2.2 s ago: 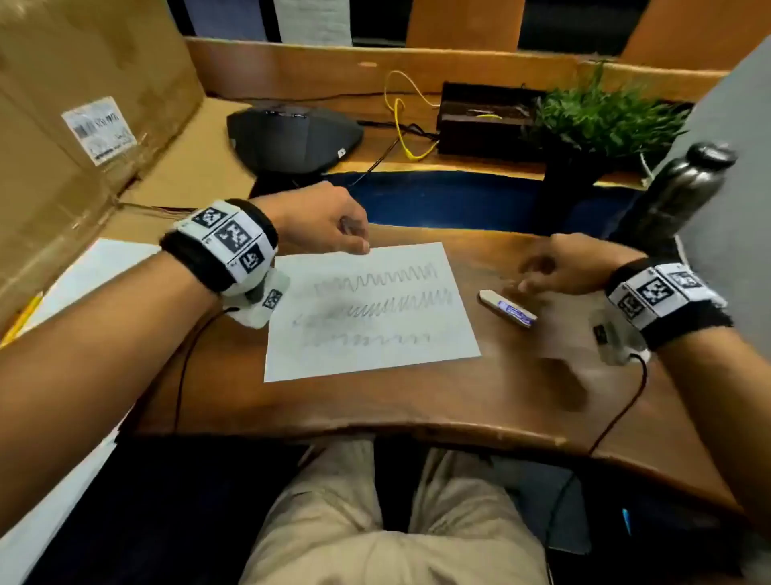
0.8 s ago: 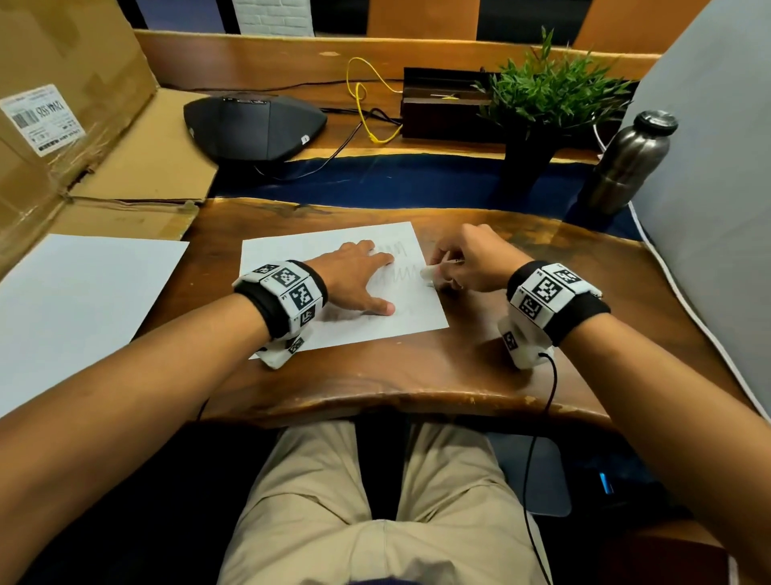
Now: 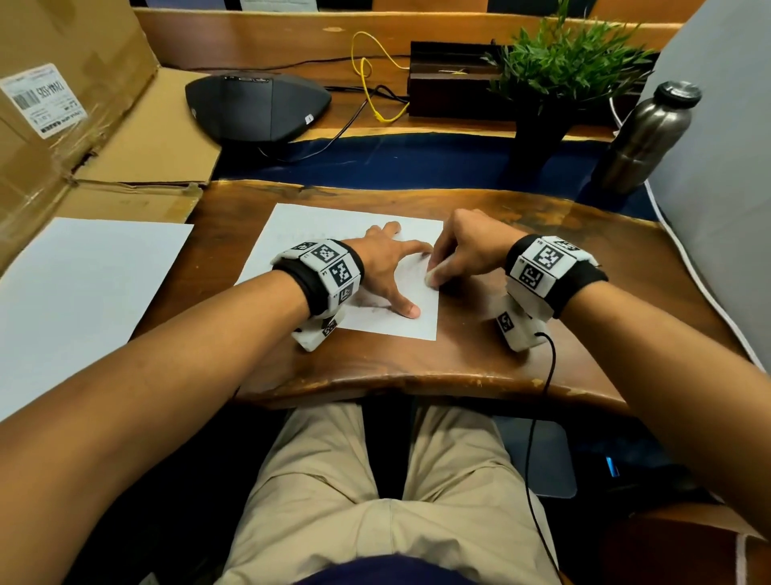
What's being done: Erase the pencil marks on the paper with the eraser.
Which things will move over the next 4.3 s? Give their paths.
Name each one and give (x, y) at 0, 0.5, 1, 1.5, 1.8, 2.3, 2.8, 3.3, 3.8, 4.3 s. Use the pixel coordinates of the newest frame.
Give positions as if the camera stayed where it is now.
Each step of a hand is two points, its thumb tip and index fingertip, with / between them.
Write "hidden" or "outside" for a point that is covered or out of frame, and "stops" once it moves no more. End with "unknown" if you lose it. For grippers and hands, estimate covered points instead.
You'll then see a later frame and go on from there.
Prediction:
white eraser with blue sleeve: (434, 280) (430, 276) (427, 277) (419, 279) (422, 266) (421, 258) (426, 263) (431, 268) (430, 269) (430, 280)
right hand: (428, 278)/(432, 270) (424, 273)/(428, 265) (421, 277)/(427, 269) (417, 278)/(424, 269) (418, 267)/(426, 260) (415, 264)/(424, 255) (411, 270)/(419, 264) (426, 269)/(433, 262) (424, 270)/(428, 262) (423, 279)/(427, 270)

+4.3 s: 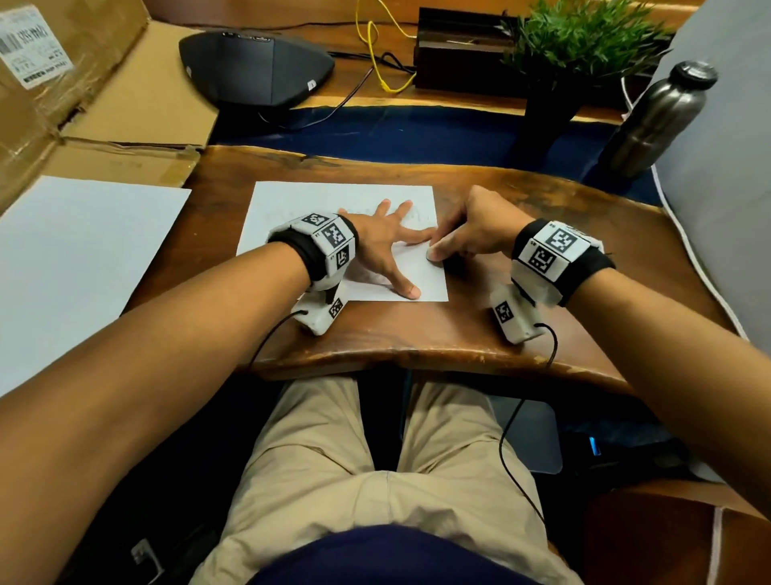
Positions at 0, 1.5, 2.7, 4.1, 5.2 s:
white paper with pencil scribbles: (342, 240) (341, 247) (343, 259) stops
left hand: (417, 293)/(431, 229) (432, 289)/(425, 212) (412, 290)/(431, 222) (429, 282)/(427, 212) (429, 280)/(425, 210)
right hand: (429, 255)/(433, 246) (431, 264)/(431, 254) (427, 239)/(436, 233) (429, 241)/(437, 234) (428, 249)/(433, 242)

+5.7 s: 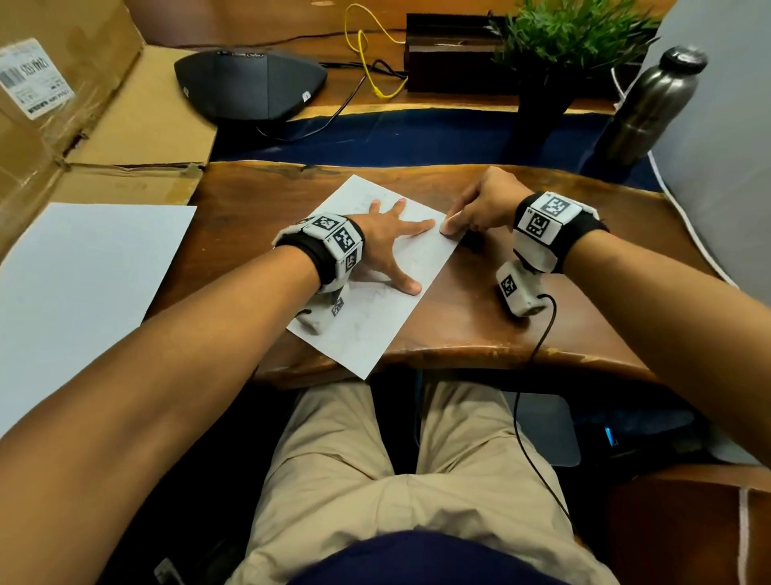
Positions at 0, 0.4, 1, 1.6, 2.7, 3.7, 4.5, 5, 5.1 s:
white paper with pencil scribbles: (359, 268) (358, 268) (360, 268) (359, 267) (373, 243) stops
left hand: (420, 294)/(430, 220) (417, 295)/(427, 220) (421, 293)/(426, 219) (420, 293)/(425, 218) (410, 297)/(419, 218) stops
right hand: (443, 230)/(450, 222) (428, 251)/(432, 242) (419, 264)/(422, 255) (416, 248)/(422, 239) (427, 234)/(432, 225) (420, 251)/(426, 241) (408, 255)/(412, 246) (406, 251)/(412, 242) (402, 262)/(406, 254)

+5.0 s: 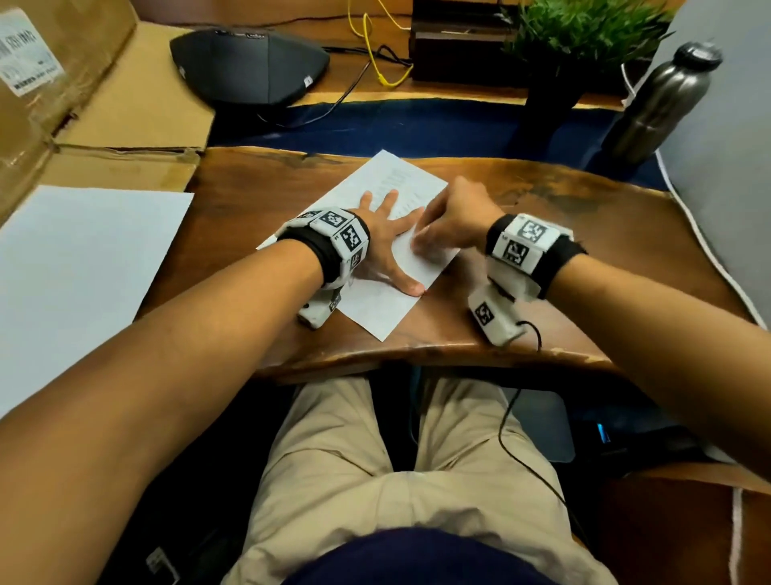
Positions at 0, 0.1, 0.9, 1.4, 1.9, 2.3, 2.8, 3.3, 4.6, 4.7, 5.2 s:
white paper with pencil scribbles: (379, 238) (379, 238) (382, 236) (381, 232) (382, 232) (381, 231) (381, 231) (382, 230) (380, 230) (380, 230) (397, 231)
white eraser with blue sleeve: hidden hidden hidden hidden hidden hidden (408, 255) (407, 303) (441, 237) (441, 237) (480, 195)
left hand: (421, 296)/(420, 208) (423, 296)/(422, 208) (431, 287)/(412, 199) (410, 291)/(418, 207) (390, 307)/(415, 217) (384, 312)/(415, 217) (384, 313)/(414, 217) (383, 315)/(416, 216) (401, 360)/(443, 315) (406, 312)/(433, 270) (438, 237)/(438, 180)
right hand: (411, 245)/(417, 236) (407, 256)/(411, 248) (456, 210)/(464, 202) (435, 220)/(441, 214) (409, 261)/(413, 251) (402, 256)/(406, 244) (406, 258)/(406, 247) (403, 307)/(403, 296) (437, 238)/(443, 233) (437, 238)/(442, 232) (474, 199)/(482, 197)

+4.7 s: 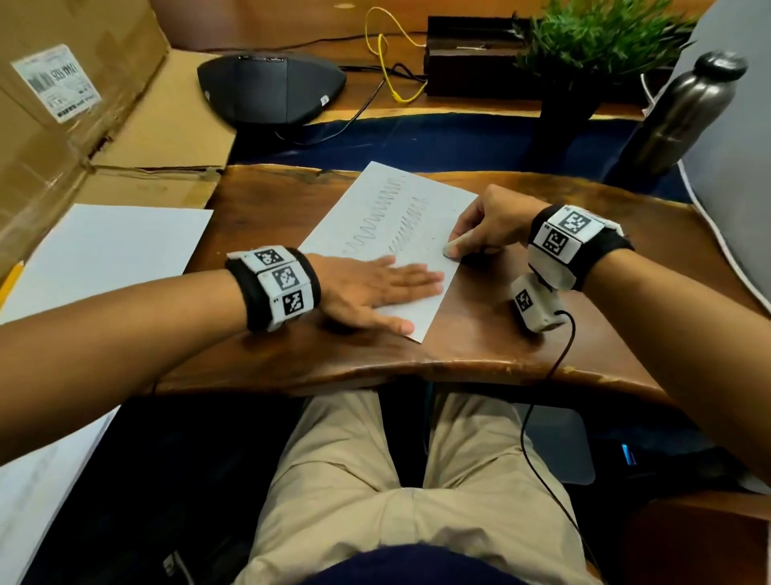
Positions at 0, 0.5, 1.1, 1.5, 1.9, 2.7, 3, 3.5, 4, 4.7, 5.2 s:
white paper with pencil scribbles: (388, 245) (407, 245) (407, 243) (407, 243) (407, 243) (421, 242) (420, 243) (415, 239) stops
white eraser with blue sleeve: (451, 251) (489, 210) hidden hidden hidden hidden hidden hidden hidden hidden hidden
left hand: (412, 327)/(441, 285) (447, 251)/(448, 195) (458, 268)/(473, 200) (457, 269)/(473, 199) (458, 268)/(474, 199) (393, 291)/(432, 229) (386, 313)/(429, 229) (404, 311)/(424, 223) stops
right hand: (446, 252)/(451, 247) (483, 214)/(491, 212) (474, 219)/(482, 213) (479, 223)/(486, 215) (476, 232)/(483, 228) (484, 229)/(489, 223) (432, 253)/(432, 246) (412, 290)/(413, 281) (424, 251)/(427, 244) (416, 252)/(421, 242) (401, 289)/(402, 280)

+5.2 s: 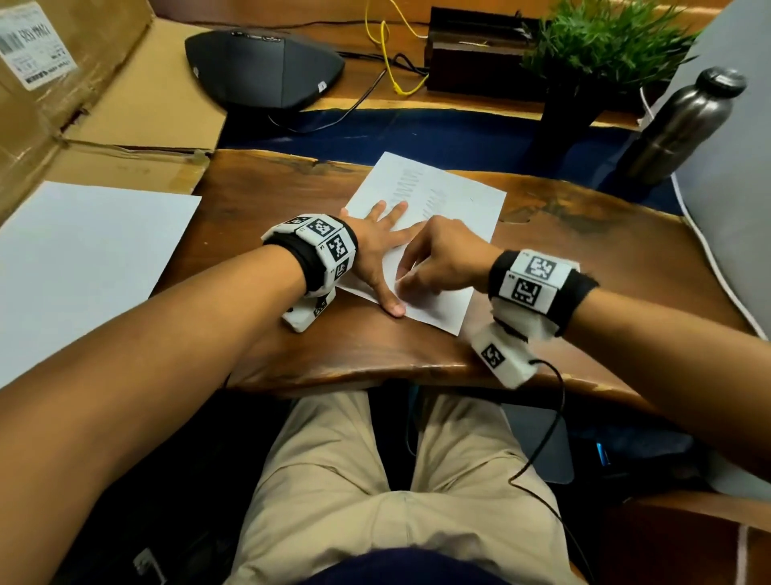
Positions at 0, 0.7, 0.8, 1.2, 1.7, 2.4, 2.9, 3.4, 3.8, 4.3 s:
left hand: (401, 316)/(421, 224) (401, 317)/(421, 223) (401, 316)/(421, 222) (404, 310)/(421, 220) (411, 311)/(444, 277) (405, 296)/(421, 208) (407, 295)/(419, 205) (405, 296)/(427, 213) stops
right hand: (400, 290)/(400, 280) (399, 284)/(399, 275) (407, 247)/(414, 238) (437, 249)/(445, 243) (439, 253)/(447, 246) (429, 244)/(430, 238) (413, 243)/(415, 235) (410, 266)/(412, 256) (419, 239)/(424, 231) (416, 263)/(417, 254)

